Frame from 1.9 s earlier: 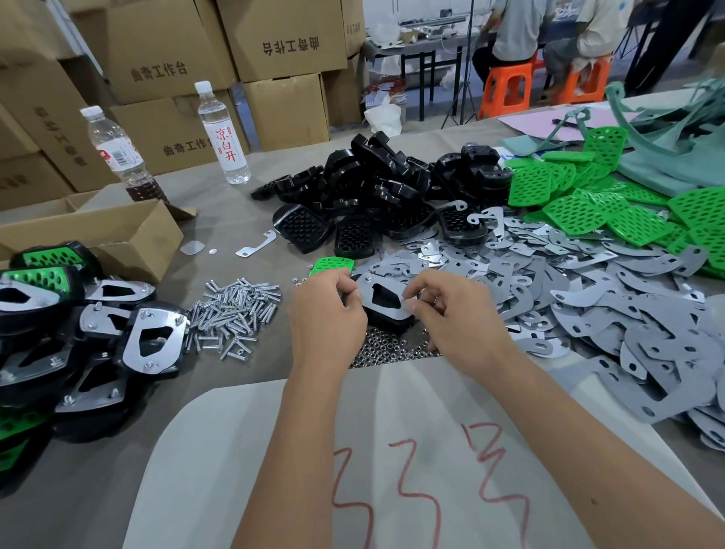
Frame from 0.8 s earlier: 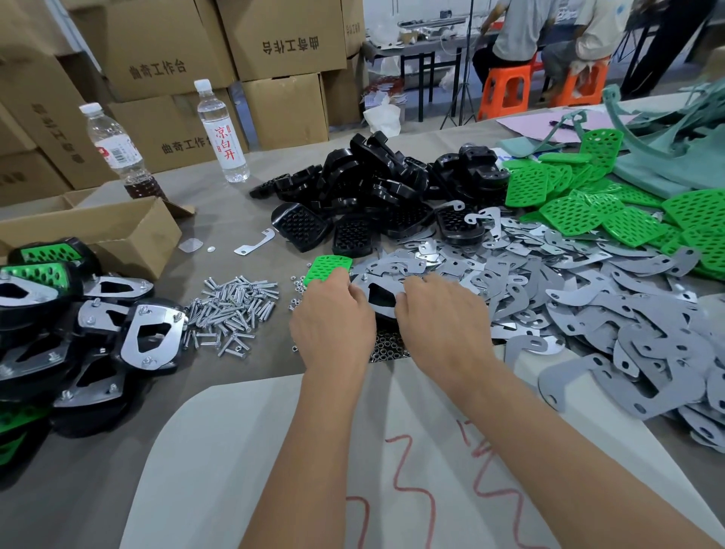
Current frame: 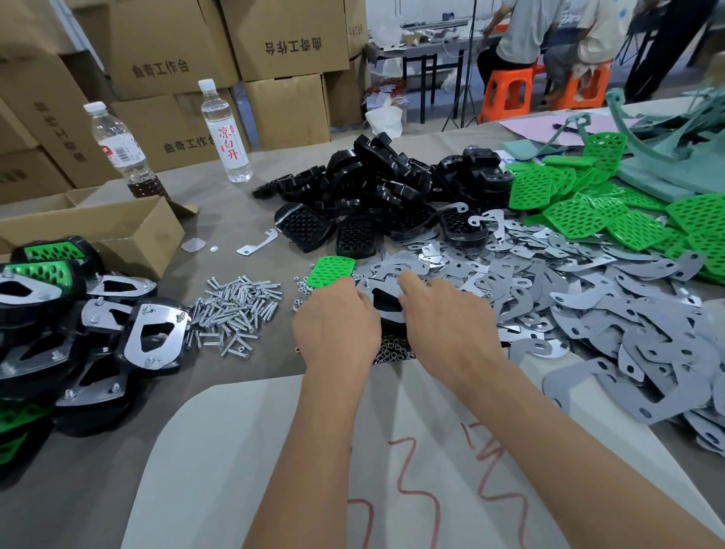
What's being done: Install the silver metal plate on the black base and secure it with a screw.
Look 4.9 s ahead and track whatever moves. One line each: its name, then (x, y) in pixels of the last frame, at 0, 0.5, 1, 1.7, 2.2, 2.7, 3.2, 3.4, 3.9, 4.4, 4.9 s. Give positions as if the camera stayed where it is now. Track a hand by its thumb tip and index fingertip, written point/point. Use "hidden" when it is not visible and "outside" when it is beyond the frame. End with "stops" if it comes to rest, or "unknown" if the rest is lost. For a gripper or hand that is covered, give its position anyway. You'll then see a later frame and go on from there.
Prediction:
black base with silver plate and green grid: (387, 306) (386, 307) (386, 310) (401, 264) (393, 259) (411, 270) (409, 272) (419, 268) (374, 283) (369, 284) (373, 279)
left hand: (352, 283)/(352, 300) (350, 299)/(354, 305) (346, 308)/(365, 305) (364, 270)/(372, 285) (400, 283)/(403, 261) (423, 280)/(422, 266) (422, 283)/(421, 279) (417, 288)/(424, 267) (377, 289)/(365, 273) (376, 288)/(364, 274) (370, 277)/(353, 280)
right hand: (418, 295)/(420, 299) (416, 291)/(423, 307) (426, 305)/(424, 300) (384, 288)/(425, 254) (412, 272)/(417, 280) (432, 254)/(436, 291) (431, 256)/(435, 281) (440, 251)/(443, 291) (400, 296)/(412, 301) (397, 294)/(411, 309) (368, 317)/(394, 279)

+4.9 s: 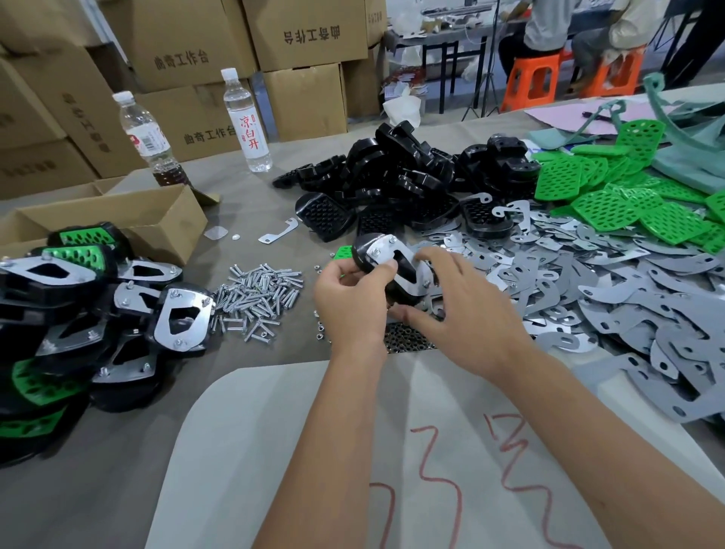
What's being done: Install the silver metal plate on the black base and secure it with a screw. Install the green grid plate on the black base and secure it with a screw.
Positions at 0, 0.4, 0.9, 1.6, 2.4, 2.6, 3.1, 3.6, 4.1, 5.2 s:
black base with silver plate and green grid: (393, 268) (401, 264) (411, 263) (144, 273) (172, 274) stops
black plastic base: (379, 220) (379, 220) (379, 220) (379, 220) (371, 220) (376, 212) (524, 247) (525, 248) (411, 290) (418, 276)
green grid plate: (604, 209) (604, 209) (604, 209) (604, 209) (604, 209) (604, 209) (595, 199) (585, 187) (446, 264) (465, 263)
left hand: (392, 266)/(375, 268) (394, 248)/(379, 265) (386, 264)/(378, 254) (119, 259)/(115, 242) (314, 243)/(320, 237) (326, 250)/(334, 248) (495, 249)/(495, 241) (492, 248)/(498, 233) (394, 290)/(396, 272) (392, 266)/(398, 259)
right hand: (391, 305)/(417, 268) (403, 286)/(416, 269) (444, 253)/(427, 273) (164, 290)/(149, 275) (354, 236)/(389, 216) (370, 212)/(383, 223) (554, 198)/(562, 209) (590, 196)/(609, 179) (437, 274)/(461, 248) (459, 261)/(467, 255)

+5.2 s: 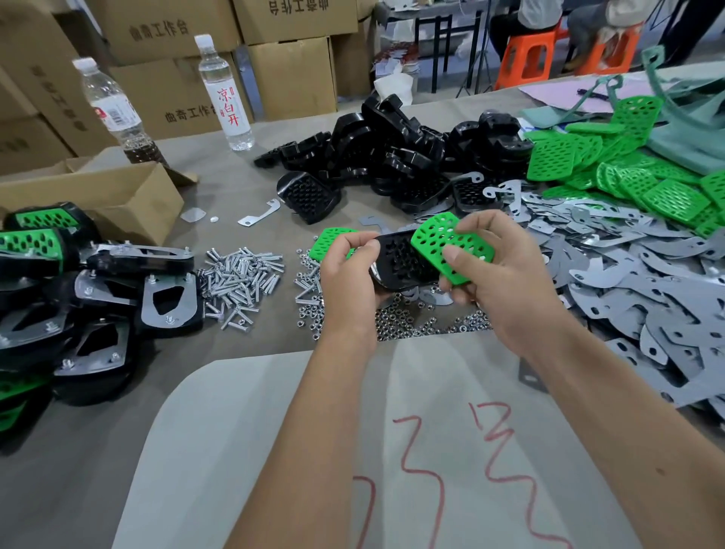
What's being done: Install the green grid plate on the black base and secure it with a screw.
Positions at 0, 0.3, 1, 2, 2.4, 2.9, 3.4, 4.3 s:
black plastic base: (403, 260) (405, 264) (408, 265) (403, 265) (404, 264) (402, 247) (314, 232) (328, 256)
green grid plate: (452, 247) (421, 261) (422, 259) (415, 265) (414, 264) (411, 249) (325, 234) (335, 263)
left hand: (376, 250)/(382, 242) (376, 249)/(388, 244) (374, 261)/(386, 248) (406, 267)/(385, 242) (404, 264)/(387, 240) (404, 248)/(394, 240) (323, 232)/(310, 231) (345, 239)/(324, 236)
right hand: (446, 245)/(454, 238) (428, 260)/(446, 244) (432, 256)/(449, 251) (437, 253)/(436, 249) (439, 254)/(435, 249) (429, 253)/(428, 234) (452, 259)/(446, 246) (405, 287)/(397, 273)

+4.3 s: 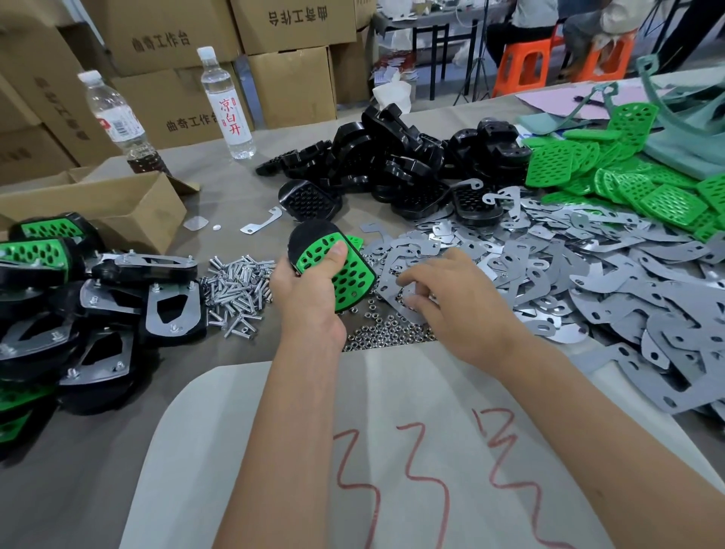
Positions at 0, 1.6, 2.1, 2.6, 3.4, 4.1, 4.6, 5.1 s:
black plastic base: (331, 264) (332, 263) (272, 268) (209, 273) (376, 280) (393, 288) (392, 291) (396, 285)
green grid plate: (338, 271) (337, 270) (280, 272) (221, 274) (378, 290) (395, 297) (394, 299) (399, 294)
left hand: (347, 247)/(327, 244) (331, 249)/(326, 247) unknown
right hand: (407, 293)/(399, 279) (407, 299)/(413, 301) (242, 325)/(248, 273) (315, 281)/(313, 286) (407, 259)/(408, 254) (410, 266)/(410, 268) (410, 274)/(412, 276) (411, 265)/(414, 270)

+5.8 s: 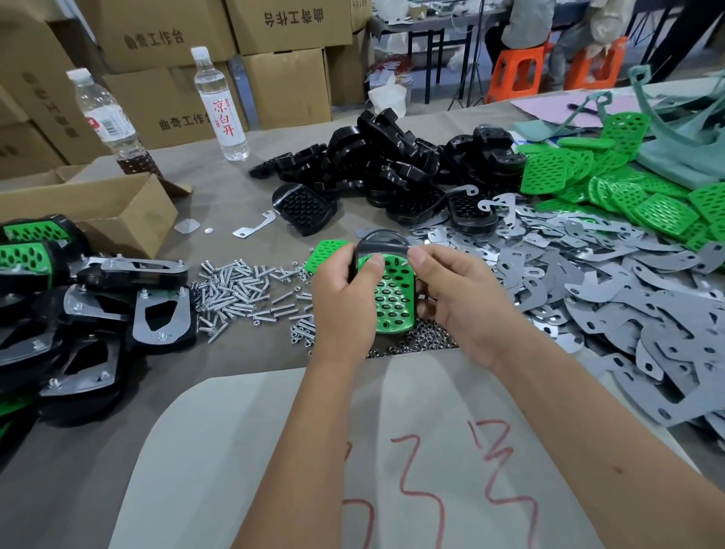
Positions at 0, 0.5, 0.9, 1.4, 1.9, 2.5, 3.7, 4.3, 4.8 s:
black plastic base: (384, 283) (391, 288) (390, 286) (405, 280) (411, 285) (408, 291) (382, 263) (432, 237) (410, 259)
green grid plate: (386, 293) (393, 298) (392, 296) (406, 288) (413, 294) (409, 299) (387, 267) (433, 242) (413, 264)
silver screw: hidden hidden hidden hidden hidden (394, 269) (403, 284) hidden hidden
left hand: (378, 257)/(391, 258) (386, 258)/(395, 260) (384, 259)/(397, 259) (367, 238)/(381, 273) (361, 292)/(353, 295) (378, 232)/(383, 270) (376, 257)/(365, 260) (389, 313)/(397, 293) (351, 257)/(366, 250)
right hand: (405, 254)/(393, 263) (411, 260)/(393, 269) (412, 262)/(392, 267) (421, 257)/(408, 258) (426, 255)/(415, 255) (405, 266)/(405, 262) (403, 286)/(408, 284) (436, 251)/(429, 252) (417, 274)/(411, 266)

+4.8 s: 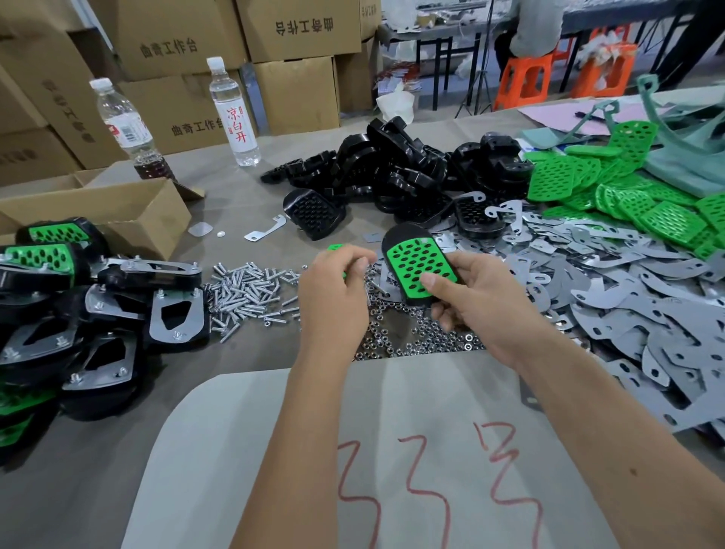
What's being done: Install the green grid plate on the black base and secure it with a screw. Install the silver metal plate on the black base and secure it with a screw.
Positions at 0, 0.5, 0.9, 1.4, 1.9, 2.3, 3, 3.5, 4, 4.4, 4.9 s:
black plastic base: (418, 264) (401, 275) (402, 280) (407, 261) (402, 263) (390, 263) (366, 275) (355, 272) (355, 276) (358, 277) (463, 296)
green grid plate: (420, 268) (403, 280) (405, 284) (410, 266) (406, 269) (396, 268) hidden hidden hidden hidden hidden
silver screw: hidden hidden hidden hidden hidden hidden (344, 263) (330, 261) (330, 263) (335, 262) (443, 272)
silver screw: hidden hidden hidden hidden hidden hidden (391, 297) (373, 300) (368, 311) (371, 305) (469, 330)
silver screw: (365, 263) (368, 263) (377, 268) hidden hidden hidden (370, 247) (358, 245) (360, 250) (364, 250) (479, 271)
left hand: (360, 261)/(375, 254) (367, 258)/(361, 260) (374, 266)/(371, 271) (377, 243)/(368, 246) (370, 258)/(371, 258) (357, 247)/(361, 261) (374, 276)/(365, 252) (366, 270)/(353, 251) (364, 272)/(355, 253) (367, 272)/(357, 257) (472, 293)/(470, 277)
right hand: (424, 278)/(418, 271) (413, 295)/(406, 277) (415, 297)/(407, 278) (423, 283)/(415, 261) (418, 286)/(409, 261) (408, 293)/(402, 259) (464, 274)/(474, 243) (444, 284)/(442, 269) (427, 295)/(431, 284) (425, 297)/(434, 297) (527, 278)/(543, 260)

